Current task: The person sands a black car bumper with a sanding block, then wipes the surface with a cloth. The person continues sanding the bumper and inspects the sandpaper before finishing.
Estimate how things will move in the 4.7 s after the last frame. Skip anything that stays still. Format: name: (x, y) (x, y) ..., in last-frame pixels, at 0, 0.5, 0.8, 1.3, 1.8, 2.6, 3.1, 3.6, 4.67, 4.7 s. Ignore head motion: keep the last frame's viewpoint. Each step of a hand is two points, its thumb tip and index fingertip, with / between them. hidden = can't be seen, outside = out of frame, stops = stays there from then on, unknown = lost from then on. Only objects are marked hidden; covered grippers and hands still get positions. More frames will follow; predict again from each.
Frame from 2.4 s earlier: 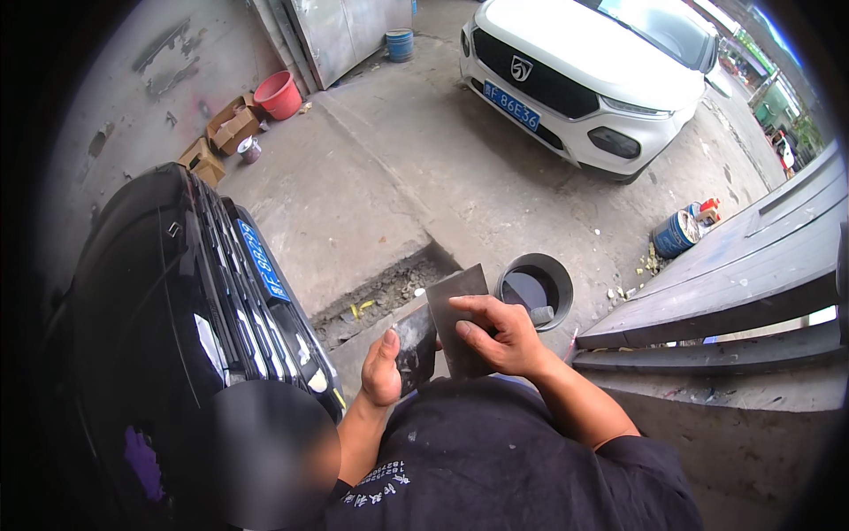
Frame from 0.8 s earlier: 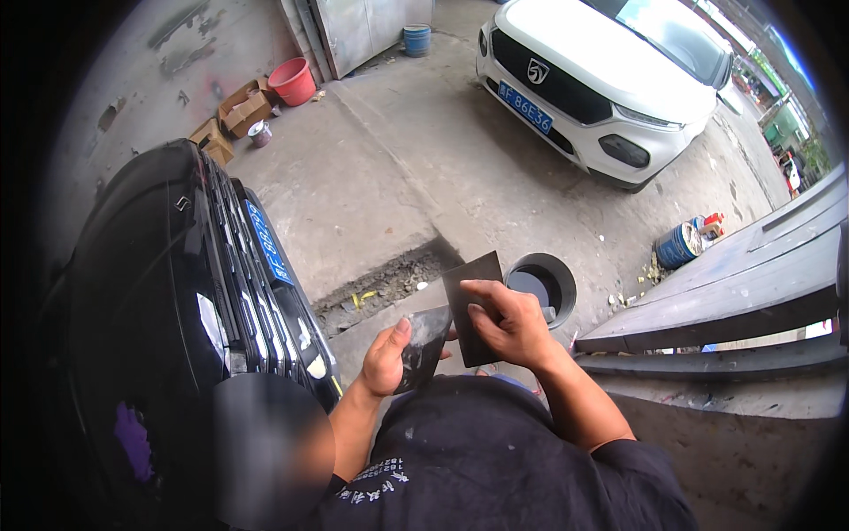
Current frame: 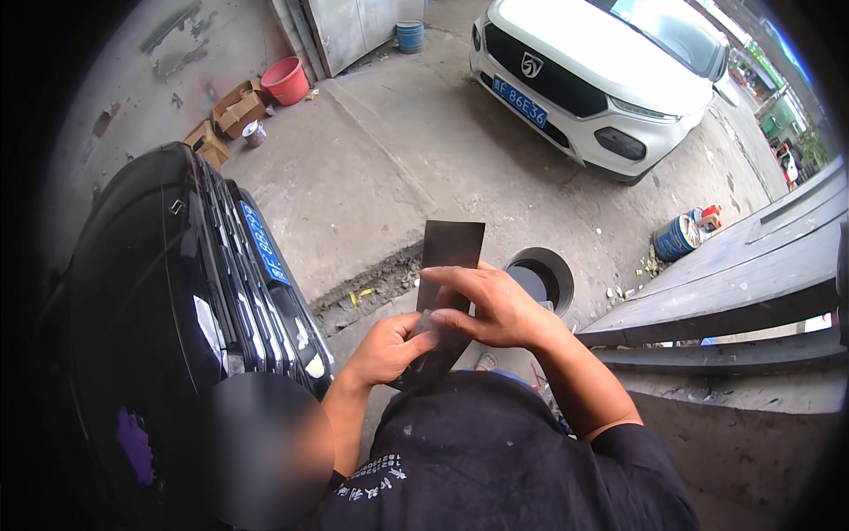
putty-stained metal scraper blade: (430, 356) (419, 349) (394, 330) (388, 321) (383, 313) (433, 364) (410, 365) (403, 358) (425, 313) (426, 313)
dark smooth metal scraper blade: (450, 269) (450, 286) (491, 287) (473, 297) (453, 318) (466, 293) (451, 272) (473, 297) (471, 313) (472, 312)
left hand: (436, 337)/(447, 333) (417, 328)/(414, 338) (388, 305)/(389, 314) (445, 326)/(442, 323) (385, 264)/(389, 277) (447, 322)/(446, 331) (418, 309)/(422, 309) (417, 304)/(423, 309) (412, 301)/(403, 284) (418, 300)/(409, 284)
right hand: (442, 318)/(427, 272) (445, 318)/(432, 287) (486, 292)/(481, 271) (469, 301)/(464, 277) (454, 329)/(442, 304) (466, 294)/(460, 271) (471, 298)/(478, 248) (476, 295)/(454, 271) (453, 322)/(448, 285) (452, 324)/(448, 283)

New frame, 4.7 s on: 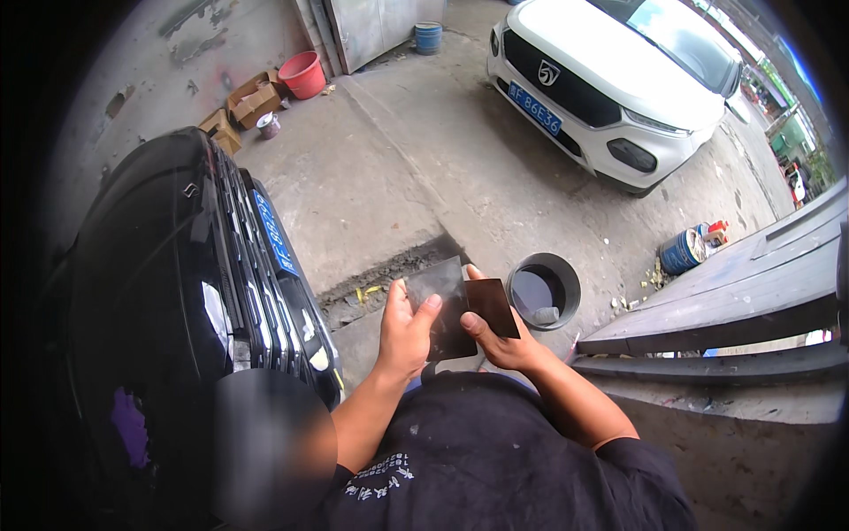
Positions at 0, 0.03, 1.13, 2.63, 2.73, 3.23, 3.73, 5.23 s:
putty-stained metal scraper blade: (440, 307) (441, 306) (447, 324) (427, 340) (424, 344) (433, 354) (413, 334) (443, 358)
dark smooth metal scraper blade: (487, 308) (488, 308) (488, 292) (484, 313) (482, 311) (475, 307) (472, 311) (472, 293)
left hand: (429, 294)/(420, 277) (435, 294)/(426, 277) (442, 303)/(442, 285) (453, 294)/(449, 296) (447, 300)/(443, 304) (460, 321)/(454, 326) (428, 281)/(430, 290) (458, 307)/(455, 319)
right hand: (469, 316)/(465, 280) (468, 317)/(466, 278) (478, 282)/(494, 232) (474, 309)/(485, 251) (477, 307)/(489, 251) (471, 297)/(489, 248) (470, 300)/(490, 253) (475, 273)/(497, 236)

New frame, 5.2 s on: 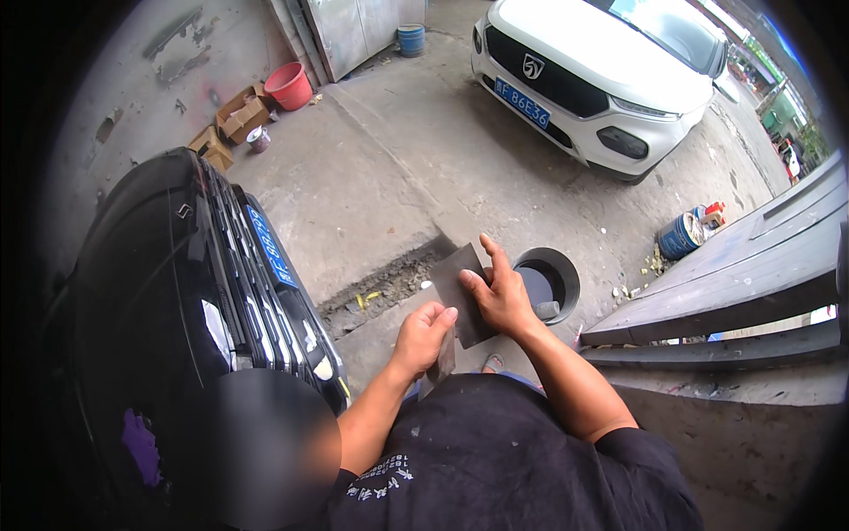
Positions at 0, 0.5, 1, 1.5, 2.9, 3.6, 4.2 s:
putty-stained metal scraper blade: (440, 361) (432, 351) (409, 331) (468, 315) (443, 329) (469, 283) (437, 348)
dark smooth metal scraper blade: (466, 295) (461, 274) (399, 265) (391, 284) (415, 275) (430, 338) (412, 275)
left hand: (452, 310)/(450, 322) (438, 297)/(445, 304) (377, 269)/(397, 274) (366, 276)/(355, 259) (375, 327)/(413, 259) (409, 333)/(443, 312) (361, 311)/(407, 256)
right hand: (466, 275)/(486, 236) (465, 276)/(485, 216) (435, 367)/(441, 280) (478, 302)/(487, 255) (449, 302)/(446, 272) (480, 271)/(475, 237) (434, 321)/(427, 294)

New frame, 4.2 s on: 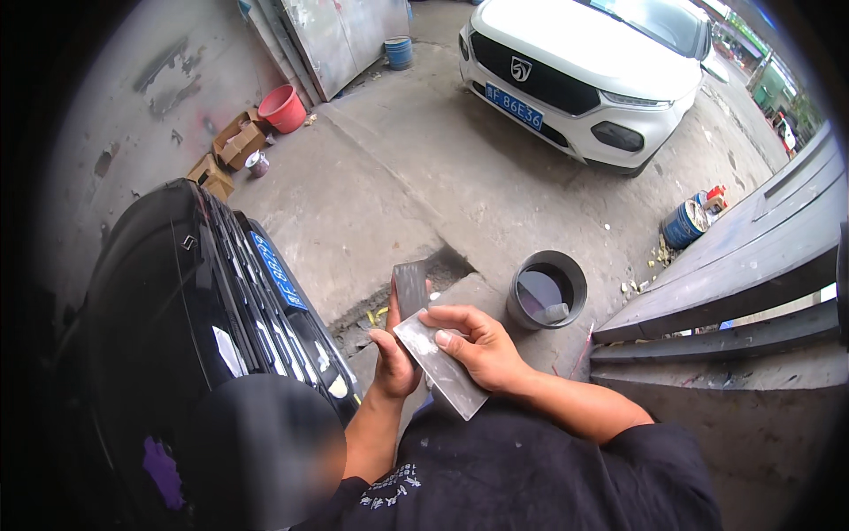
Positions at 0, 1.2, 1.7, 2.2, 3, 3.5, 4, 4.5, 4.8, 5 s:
putty-stained metal scraper blade: (442, 364) (464, 304) (450, 336) (455, 350) (427, 301) (392, 301) (413, 190) (362, 141) (333, 114) (323, 100)
dark smooth metal scraper blade: (411, 295) (401, 319) (392, 309) (409, 310) (333, 341) (362, 298) (364, 236) (338, 167) (319, 136) (308, 117)
left hand: (364, 335)/(406, 276) (386, 310)/(398, 297) (383, 301)/(384, 289) (407, 307)/(410, 292) (316, 295)/(339, 326) (379, 260)/(382, 264) (370, 210)/(373, 221) (339, 145)/(345, 151) (315, 121)/(319, 124) (305, 103)/(309, 107)
right hand: (437, 338)/(429, 312) (486, 305)/(456, 276) (482, 363)/(438, 364) (445, 340)/(447, 280) (436, 298)/(435, 249) (395, 295)/(386, 247) (419, 180)/(416, 159) (384, 117)/(381, 106) (357, 94)/(358, 81) (325, 91)/(329, 84)

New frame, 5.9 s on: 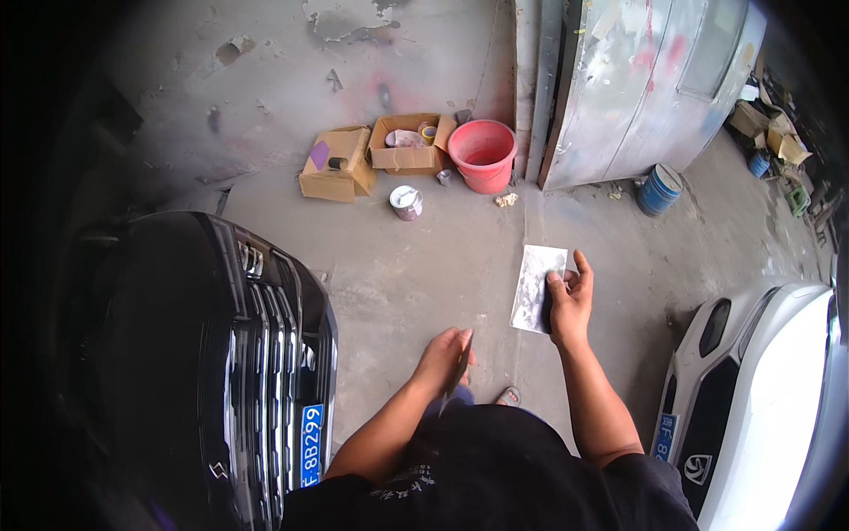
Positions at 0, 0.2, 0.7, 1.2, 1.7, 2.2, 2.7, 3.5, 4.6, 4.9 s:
putty-stained metal scraper blade: (539, 288) (510, 249) (468, 190) (475, 143) (468, 133) (447, 145) (439, 110) (406, 97) (415, 123) (414, 133)
dark smooth metal scraper blade: (459, 368) (440, 329) (415, 248) (424, 192) (416, 152) (397, 144) (380, 153) (367, 163) (402, 194) (391, 187)
left hand: (468, 333)/(469, 348) (455, 289)/(460, 295) (434, 214)/(438, 221) (414, 178)/(420, 181) (413, 148)/(400, 148) (394, 140)/(380, 138) (376, 147)/(369, 145) (366, 161)/(355, 159) (399, 167)/(401, 174) (395, 159)/(396, 173)
right hand: (551, 276)/(575, 253) (516, 236)/(548, 212) (455, 191)/(454, 182) (465, 145)/(468, 132) (458, 151)/(452, 110) (447, 158)/(431, 114) (431, 113)/(431, 101) (403, 89)/(397, 89) (410, 122)/(404, 116) (407, 137)/(399, 127)

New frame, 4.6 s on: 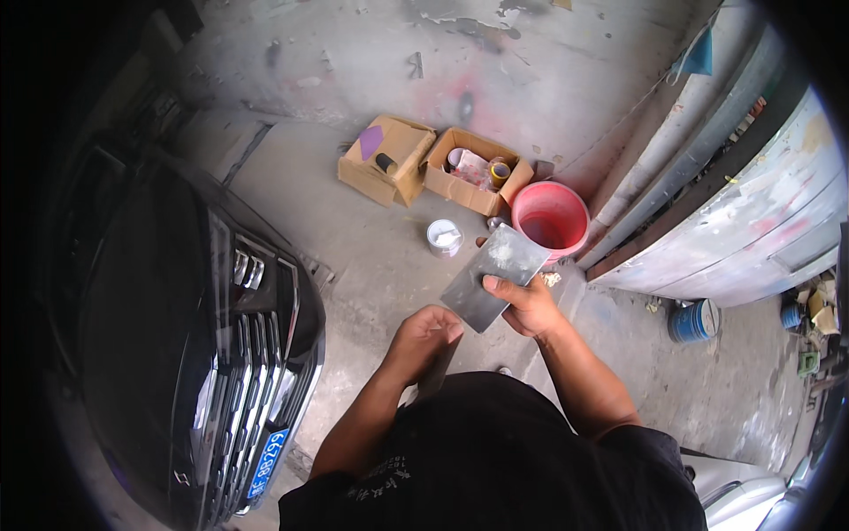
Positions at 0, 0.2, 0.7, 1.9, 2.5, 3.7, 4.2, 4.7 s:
putty-stained metal scraper blade: (495, 277) (486, 288) (483, 304) (475, 261) (451, 263) (458, 341) (472, 316) (481, 340)
dark smooth metal scraper blade: (436, 364) (426, 349) (393, 318) (439, 319) (450, 334) (418, 352) (419, 348) (430, 354)
left hand: (447, 318)/(445, 327) (446, 307)/(440, 325) (384, 286)/(401, 285) (432, 304)/(415, 281) (441, 313)/(439, 304) (432, 310)/(434, 309) (431, 305)/(433, 307) (446, 308)/(448, 311)
right hand: (489, 281)/(484, 244) (474, 297)/(470, 257) (482, 318)/(481, 269) (471, 279)/(488, 238) (456, 304)/(453, 268) (482, 354)/(455, 341) (497, 303)/(494, 271) (479, 330)/(471, 299)

